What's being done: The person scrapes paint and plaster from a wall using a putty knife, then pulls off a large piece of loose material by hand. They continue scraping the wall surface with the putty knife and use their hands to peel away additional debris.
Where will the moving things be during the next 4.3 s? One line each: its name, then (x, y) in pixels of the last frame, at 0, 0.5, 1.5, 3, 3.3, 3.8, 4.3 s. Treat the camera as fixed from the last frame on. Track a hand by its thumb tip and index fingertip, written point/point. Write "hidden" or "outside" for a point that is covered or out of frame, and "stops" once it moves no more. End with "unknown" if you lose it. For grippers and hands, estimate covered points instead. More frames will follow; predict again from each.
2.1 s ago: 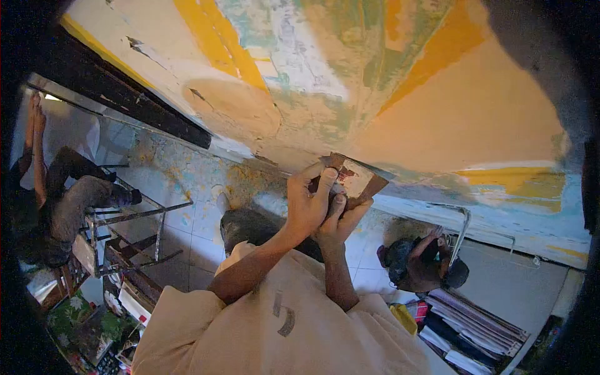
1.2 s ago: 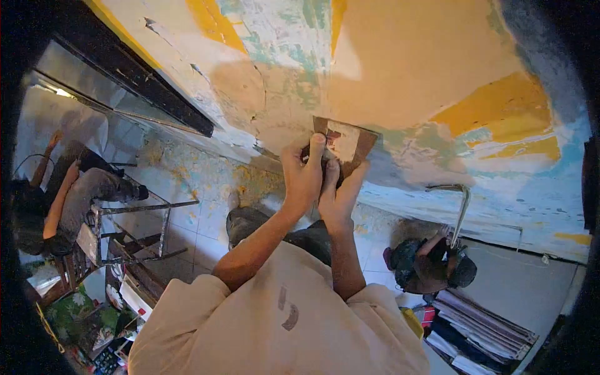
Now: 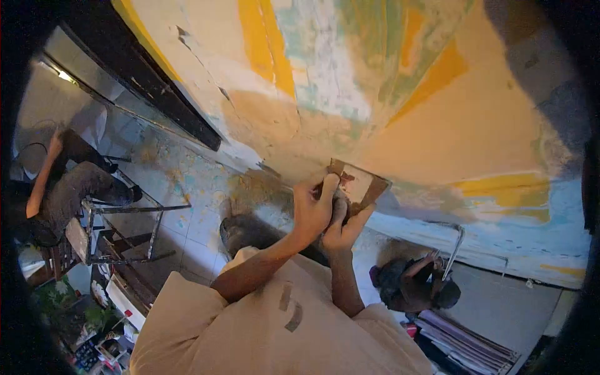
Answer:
right hand: (341, 202)/(359, 187) (341, 198)/(360, 182) (338, 196)/(366, 183) (345, 201)/(369, 184) (346, 199)/(369, 183) (349, 203)/(373, 186) (348, 208)/(376, 188)

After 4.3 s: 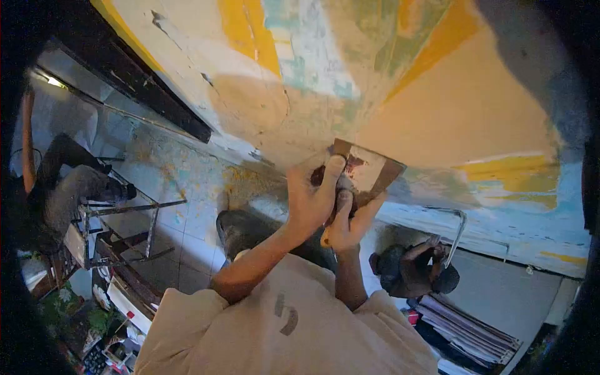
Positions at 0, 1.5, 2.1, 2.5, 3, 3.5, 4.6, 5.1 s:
wide metal putty knife: (363, 171) (403, 277) hidden hidden hidden hidden hidden hidden
small dark-handled scraper: (318, 175) (328, 243) (261, 196) (272, 190) (256, 179) (271, 169) (182, 66) (181, 76)
left hand: (338, 159)/(337, 176) (362, 250)/(359, 239) (284, 186)/(279, 191) (290, 181)/(286, 191) (272, 171)/(268, 181) (287, 159)/(287, 162) (211, 29)/(225, 32) (219, 30)/(237, 35)
right hand: (345, 195)/(375, 173) (491, 349)/(473, 335) unknown

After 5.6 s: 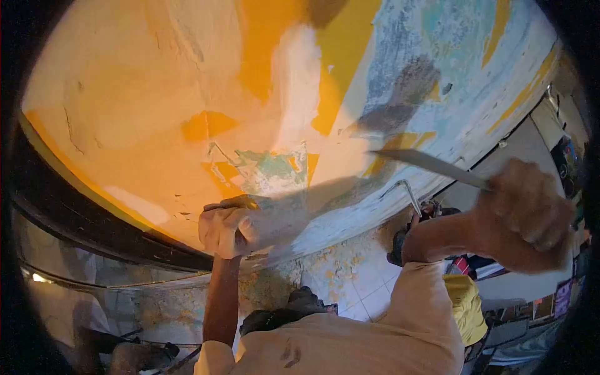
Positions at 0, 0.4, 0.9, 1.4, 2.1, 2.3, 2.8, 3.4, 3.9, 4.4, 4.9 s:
wide metal putty knife: (429, 163) (411, 145) (425, 147) (424, 151) (383, 142) (420, 146) (418, 145) (404, 152) (372, 178) (363, 153) (368, 145)
right hand: (553, 207)/(522, 214) (547, 166)/(517, 184) (542, 194)/(505, 210) (540, 178)/(507, 199) (506, 132)/(486, 156) (545, 159)/(513, 173) (565, 196)/(526, 202) (567, 219)/(521, 235) (517, 292)/(482, 273) (558, 265)/(514, 252) (580, 227)/(534, 221)

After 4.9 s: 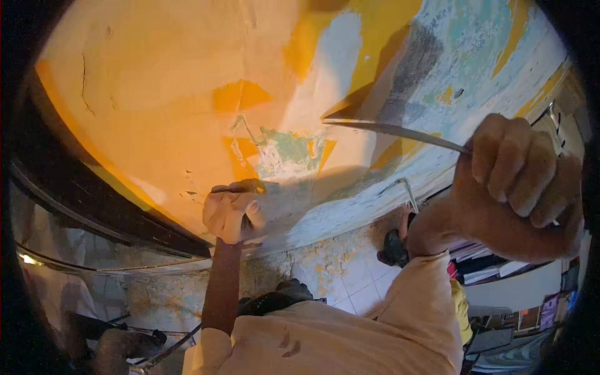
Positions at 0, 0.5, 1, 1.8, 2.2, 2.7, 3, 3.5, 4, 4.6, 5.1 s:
wide metal putty knife: (398, 131) (414, 119) (415, 138) (394, 124) (369, 138) (382, 138) (422, 189) (457, 148) (409, 136) (464, 148) (405, 153)
small dark-handled scraper: (246, 222) (246, 221) (246, 221) (245, 220) (245, 221) (245, 222) (241, 228) (242, 226) (236, 228) (237, 243) (242, 241)
left hand: (253, 197)/(252, 194) (255, 197)/(252, 192) (252, 195)/(251, 192) (252, 194)/(252, 190) (251, 196)/(251, 190) (252, 197)/(253, 192) (249, 200)/(249, 197) (252, 209)/(249, 206) (248, 216)/(245, 214) (244, 229)/(245, 229) (246, 229)/(245, 228)
right hand: (577, 214)/(539, 209) (584, 191)/(549, 188) (573, 201)/(541, 195) (564, 150)/(535, 169) (555, 159)/(525, 182) (572, 173)/(526, 188) (566, 253)/(534, 258) (584, 219)/(563, 219) (578, 158)/(547, 168) (579, 221)/(552, 222) (550, 228)/(518, 227)

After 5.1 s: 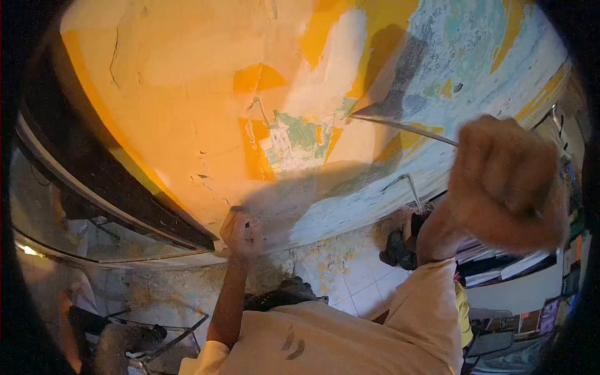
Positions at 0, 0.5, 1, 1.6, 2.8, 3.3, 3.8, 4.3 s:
wide metal putty knife: (408, 128) (443, 129) (379, 138) (358, 138) (378, 130) (367, 152) (365, 161) (370, 171)
small dark-handled scraper: (248, 230) (244, 236) (248, 235) (244, 237) (243, 245) stops
left hand: (254, 218)/(252, 217) (248, 222)/(246, 224) (251, 225)/(250, 227) (248, 227)/(246, 231) (246, 239)/(245, 239) stops
right hand: (545, 188)/(515, 196) (572, 218)/(548, 219) (515, 220)/(478, 220) (487, 149)/(456, 168) (496, 163)/(458, 170) (484, 253)/(471, 250) (446, 237)/(428, 225) (508, 270)/(470, 260)

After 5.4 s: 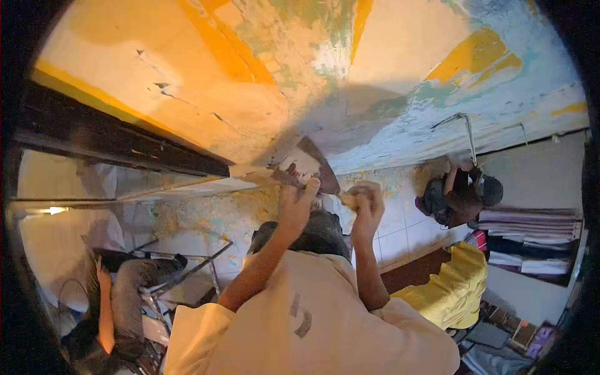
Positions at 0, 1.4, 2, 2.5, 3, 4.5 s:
wide metal putty knife: (307, 169) (312, 131) (310, 117) (306, 125) (305, 116) (299, 113)
small dark-handled scraper: hidden (300, 159) (296, 151) (293, 156) (290, 149) (288, 149)
left hand: (315, 181)/(314, 175) (300, 134)/(303, 130) (297, 122)/(304, 122) (294, 125)/(299, 123) (295, 124)/(303, 124) (284, 123)/(291, 114)
right hand: (363, 192)/(356, 187) (330, 152)/(326, 144) (331, 139)/(325, 128) (326, 145)/(321, 132) stops

